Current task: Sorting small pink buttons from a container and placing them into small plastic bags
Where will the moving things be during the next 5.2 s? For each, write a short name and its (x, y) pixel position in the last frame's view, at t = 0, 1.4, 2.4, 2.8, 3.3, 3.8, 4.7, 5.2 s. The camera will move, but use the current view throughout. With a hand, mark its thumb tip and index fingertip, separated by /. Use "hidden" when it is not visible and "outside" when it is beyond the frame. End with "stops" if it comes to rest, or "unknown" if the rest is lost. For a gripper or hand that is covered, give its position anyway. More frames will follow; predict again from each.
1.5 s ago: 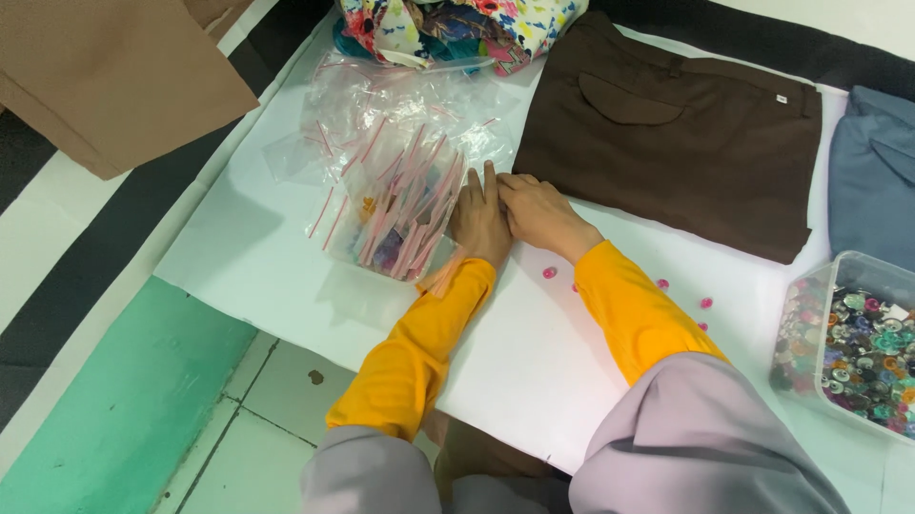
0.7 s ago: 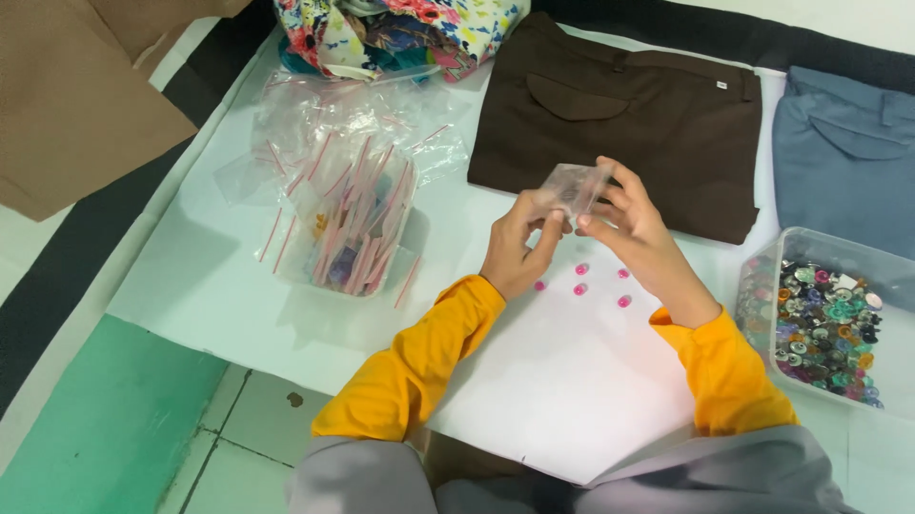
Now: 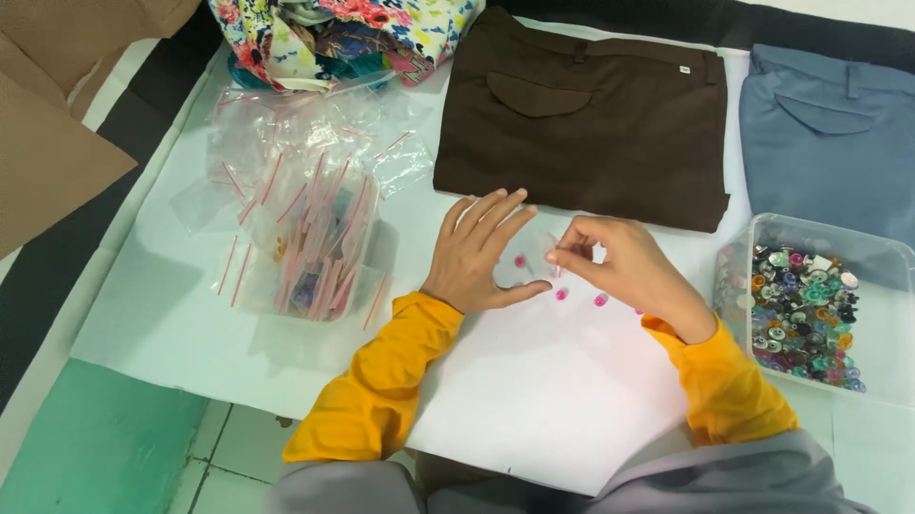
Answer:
small clear zip bag: (538, 251) (521, 245) (466, 217) (488, 233) (515, 266) (458, 234) (502, 290) (500, 278)
small pink button: (520, 261) (520, 261) (520, 261) (520, 261) (519, 254) (463, 263) (491, 316) (487, 307)
small pink button: (511, 294) (511, 294) (511, 294) (511, 294) (511, 294) (511, 294) (525, 270) (495, 283)
left hand: (552, 281)/(537, 208) (549, 263)/(514, 207) (496, 231)/(453, 169) (516, 252)/(487, 189) (544, 298)/(530, 224) (438, 212)/(475, 176) (502, 267)/(541, 272) (490, 246)/(546, 249)
right hand: (550, 257)/(559, 263) (546, 252)/(545, 237) (491, 299)/(472, 272) (502, 320)/(484, 313) (519, 265)/(519, 240) (505, 306)/(498, 269) (531, 271)/(517, 257) (568, 258)/(553, 243)

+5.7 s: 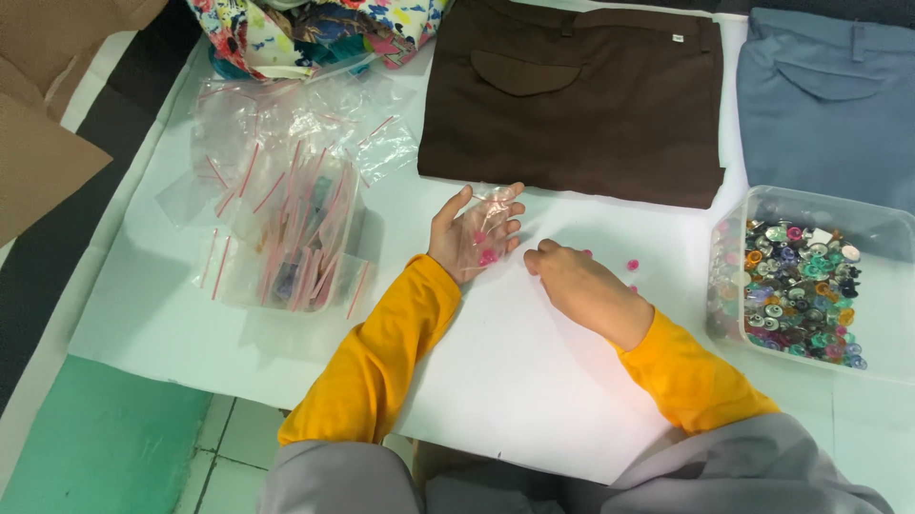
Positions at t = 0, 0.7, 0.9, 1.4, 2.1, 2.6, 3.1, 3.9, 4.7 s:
small clear zip bag: (488, 231) (542, 252) (545, 251) (460, 197) (540, 254) (539, 265) (520, 215) (546, 263) (538, 224)
small pink button: (555, 246) (577, 225) (547, 187) (564, 197) (590, 213) hidden hidden hidden hidden
left hand: (468, 185)/(517, 195) (532, 245)/(575, 224) (538, 235)/(582, 227) (427, 170)/(491, 155) (521, 237)/(581, 224) (528, 252)/(566, 244) (503, 183)/(538, 167) (549, 264)/(581, 242) (519, 189)/(556, 193)
right hand: (550, 283)/(539, 277) (579, 232)/(570, 228) (580, 230)/(572, 213) (556, 234)/(546, 206) (581, 219)/(591, 206) (557, 238)/(553, 234) (588, 298)/(579, 263) (581, 252)/(570, 242) (621, 304)/(616, 254)

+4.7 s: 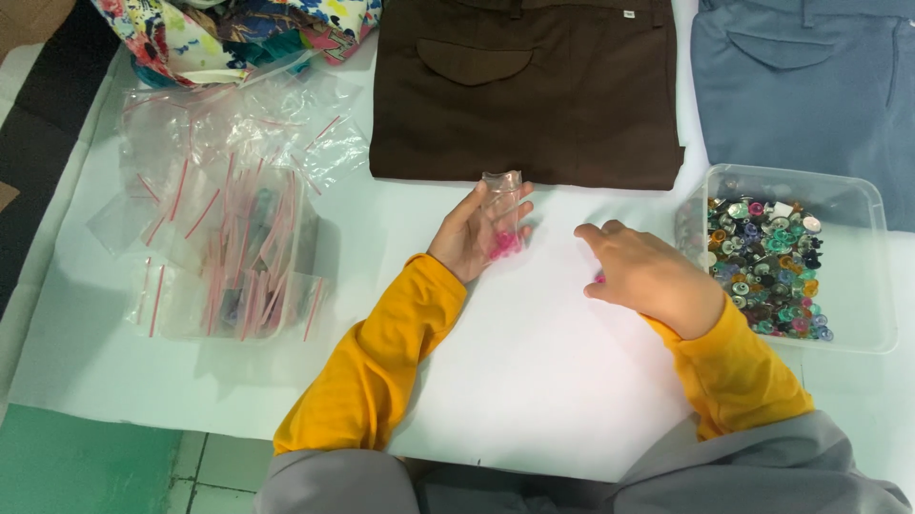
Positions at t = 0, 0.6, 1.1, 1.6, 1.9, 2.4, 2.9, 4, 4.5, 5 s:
small clear zip bag: (502, 216) (519, 239) (520, 245) (506, 221) (508, 218) (530, 182) (535, 192) (532, 198) (530, 193) (524, 198)
left hand: (479, 181)/(519, 181) (508, 212)/(544, 203) (505, 215)/(548, 211) (479, 187)/(529, 180) (484, 184)/(523, 181) (518, 222)/(521, 209) (515, 222)/(522, 212) (531, 242)/(527, 220) (530, 241)/(525, 221) (533, 250)/(527, 225)
right hand: (592, 291)/(584, 240) (568, 226)/(567, 219) (573, 202)/(561, 168) (501, 239)/(511, 227) (508, 232)/(514, 229) (547, 202)/(544, 204) (530, 216)/(533, 211) (539, 221)/(541, 212) stops

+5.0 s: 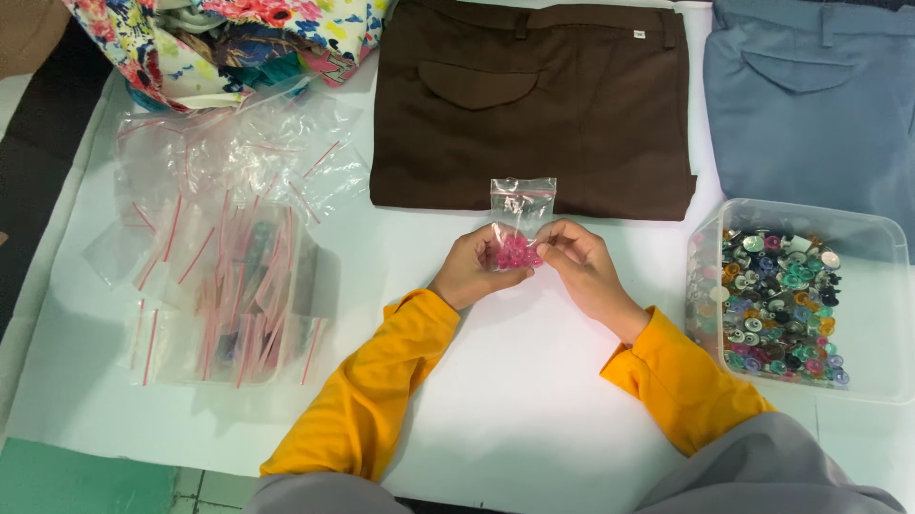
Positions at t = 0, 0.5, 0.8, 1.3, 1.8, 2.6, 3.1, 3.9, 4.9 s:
small clear zip bag: (520, 223) (523, 233) (525, 232) (521, 233) (540, 216) (538, 227) (541, 225) (539, 235) (517, 234)
left hand: (530, 276)/(523, 249) (528, 275)/(523, 251) (531, 272)/(524, 248) (530, 265)/(523, 238) (525, 249)/(525, 231) (521, 249)/(521, 232) (530, 265)/(527, 248) (524, 270)/(518, 255) (516, 260)/(515, 250)
right hand: (537, 246)/(535, 242) (532, 255)/(535, 244) (533, 251)/(535, 244) (536, 245)/(536, 230) (558, 224)/(537, 219) (534, 247)/(540, 216) (535, 244)/(545, 205) (532, 252)/(543, 211) (526, 258)/(534, 222)

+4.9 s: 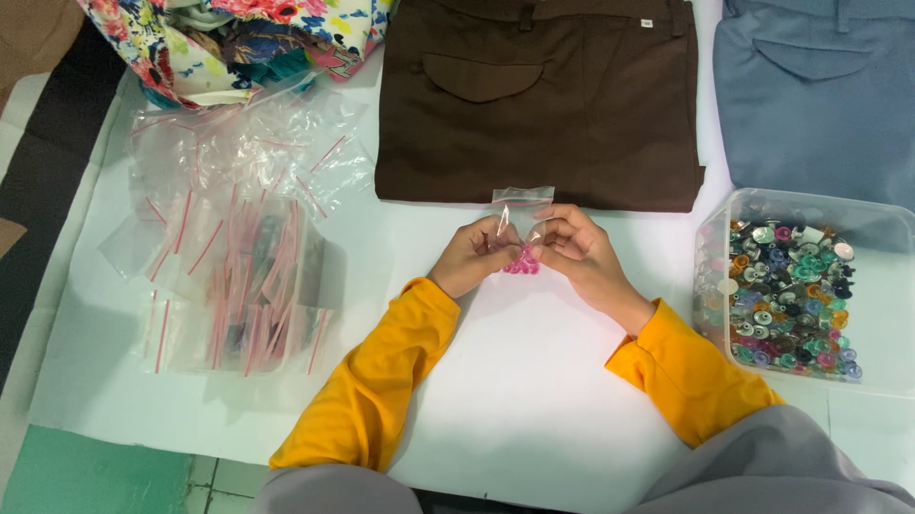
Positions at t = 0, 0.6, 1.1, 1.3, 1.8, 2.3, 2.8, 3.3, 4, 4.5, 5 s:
small clear zip bag: (522, 228) (529, 223) (524, 226) (530, 228) (535, 222) (530, 217) (522, 216) (532, 220) (529, 247) (539, 254) (526, 265)
left hand: (522, 254)/(520, 244) (527, 250)/(525, 236) (523, 255)/(524, 232) (526, 257)/(527, 236) (527, 244)/(529, 232) (521, 232)/(521, 229) (514, 232)/(513, 228) (519, 239)/(521, 224) (522, 227)/(522, 221) (524, 228)/(525, 229) (530, 238)/(524, 229)
right hand: (531, 252)/(538, 216) (540, 243)/(550, 217) (537, 252)/(545, 213) (540, 252)/(549, 209) (550, 236)/(563, 195) (543, 236)/(559, 203) (546, 232)/(550, 213) (540, 241)/(545, 217) (558, 222)/(553, 227) (563, 222)/(561, 227) (541, 237)/(545, 230)

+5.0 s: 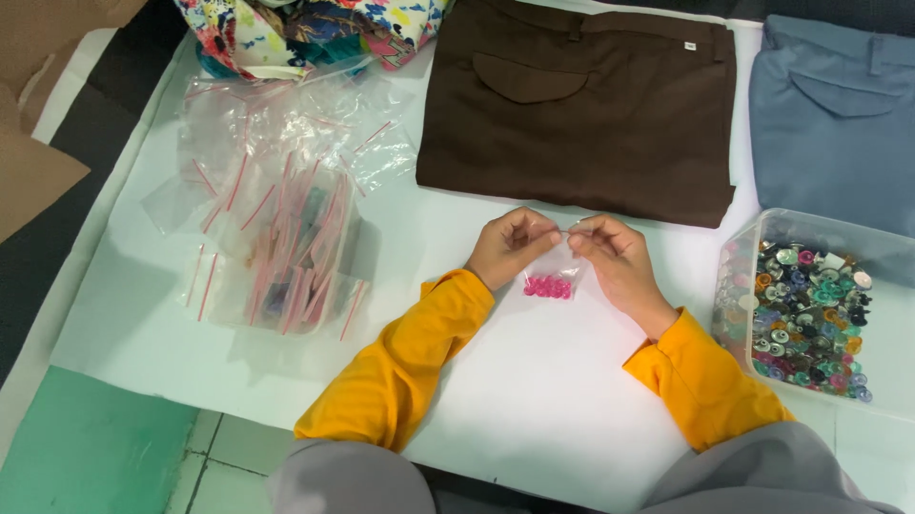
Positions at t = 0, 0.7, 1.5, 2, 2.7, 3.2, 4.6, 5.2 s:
small clear zip bag: (552, 264) (546, 280) (466, 235) (505, 213) (407, 267) (356, 263) (352, 290) (390, 276)
clear tub of filled zip bags: (289, 250) (289, 250) (273, 246) (350, 325) (353, 329) (354, 327) (335, 335) (356, 331)
left hand: (559, 238)/(553, 229) (546, 252)/(539, 248) (335, 258)/(328, 262) (357, 395)/(369, 384) (378, 305)/(363, 278) (280, 350)/(305, 355) (330, 319)/(313, 276) (306, 289)/(302, 291)
right hand: (570, 238)/(574, 232) (540, 273)/(544, 232) (468, 236)/(461, 229) (523, 208)/(513, 213) (407, 247)/(399, 259) (371, 257)/(352, 255) (370, 265)/(355, 237) (417, 266)/(411, 256)

